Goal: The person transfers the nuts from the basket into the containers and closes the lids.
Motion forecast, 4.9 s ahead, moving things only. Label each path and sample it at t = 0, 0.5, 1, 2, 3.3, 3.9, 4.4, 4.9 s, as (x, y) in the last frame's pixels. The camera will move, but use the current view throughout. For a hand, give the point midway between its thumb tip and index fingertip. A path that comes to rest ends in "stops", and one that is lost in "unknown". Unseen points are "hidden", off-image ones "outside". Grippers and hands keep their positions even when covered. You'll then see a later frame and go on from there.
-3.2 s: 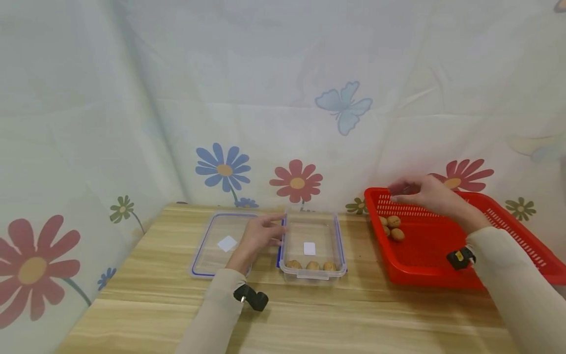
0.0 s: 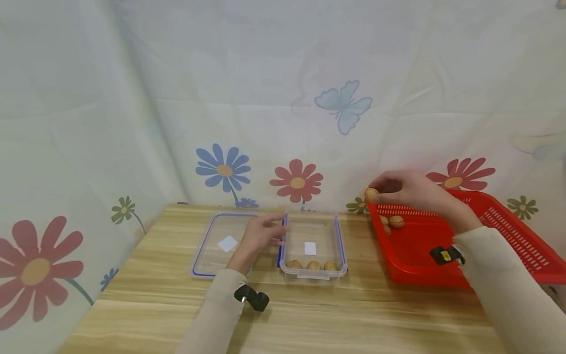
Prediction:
brown walnut: (371, 195) (351, 203) (328, 217) (299, 246) (293, 255) stops
right hand: (363, 195) (343, 204) (321, 216) (292, 244) (290, 249) (299, 229) (322, 204) (351, 184)

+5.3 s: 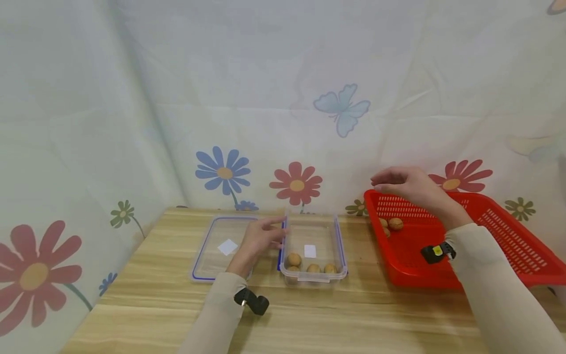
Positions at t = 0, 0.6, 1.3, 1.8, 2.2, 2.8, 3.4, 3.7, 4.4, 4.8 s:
brown walnut: (395, 223) (395, 223) (395, 223) (395, 225) (399, 230) (393, 211) (378, 194) (361, 199) (322, 229) (317, 239)
right hand: (366, 186) (377, 197) (383, 215) (384, 222) (384, 228) (381, 209) (368, 194) (353, 200) (315, 228) (309, 237)

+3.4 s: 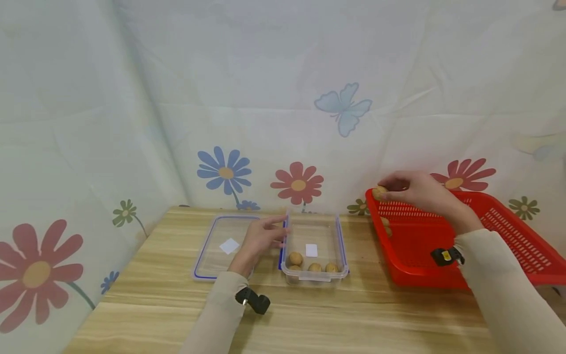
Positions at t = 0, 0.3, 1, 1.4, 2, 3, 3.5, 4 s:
brown walnut: (379, 193) (362, 198) (322, 227) (318, 238) (310, 252) (312, 258) stops
right hand: (369, 193) (354, 199) (316, 227) (310, 236) (302, 250) (302, 253) (310, 241) (324, 223)

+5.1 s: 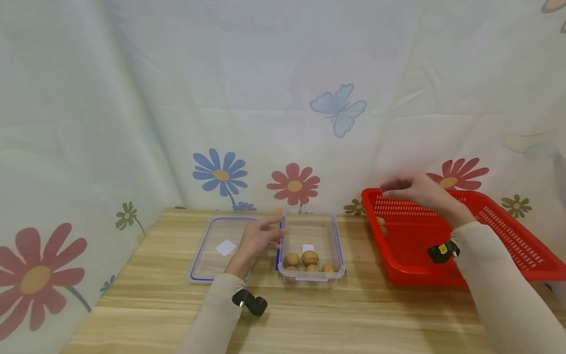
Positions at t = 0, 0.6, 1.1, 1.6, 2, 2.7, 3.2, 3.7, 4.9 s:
brown walnut: (384, 231) (384, 231) (384, 231) (387, 235) (387, 234) (388, 208) (379, 198) (359, 204) (325, 245)
right hand: (374, 193) (373, 215) (371, 226) (372, 231) (373, 231) (378, 206) (371, 197) (352, 206) (318, 245)

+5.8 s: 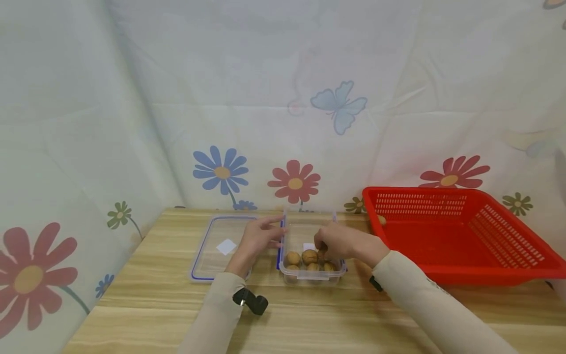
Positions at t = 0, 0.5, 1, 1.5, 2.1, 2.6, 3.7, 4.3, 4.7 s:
brown walnut: (381, 220) (381, 220) (381, 220) (381, 220) (381, 220) (382, 219) (384, 192) (356, 194) (334, 206)
right hand: (316, 252) (317, 243) (343, 208) (371, 196) (372, 210) (368, 219) (372, 192) (347, 192) (326, 205)

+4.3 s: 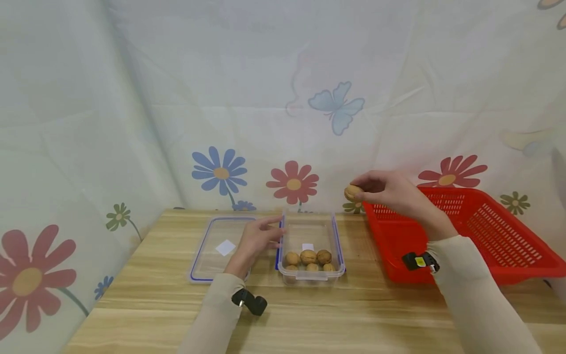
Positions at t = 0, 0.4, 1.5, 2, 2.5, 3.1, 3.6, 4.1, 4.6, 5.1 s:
brown walnut: (353, 193) (331, 205) (297, 237) (293, 244) stops
left hand: (279, 223) (279, 222) (279, 221) (279, 222) (278, 222) (277, 221) (259, 211) (218, 216) (203, 224) (195, 240)
right hand: (345, 192) (323, 205) (290, 234) (286, 240) (286, 243) (289, 232) (273, 220) (249, 221) (241, 233) (242, 242)

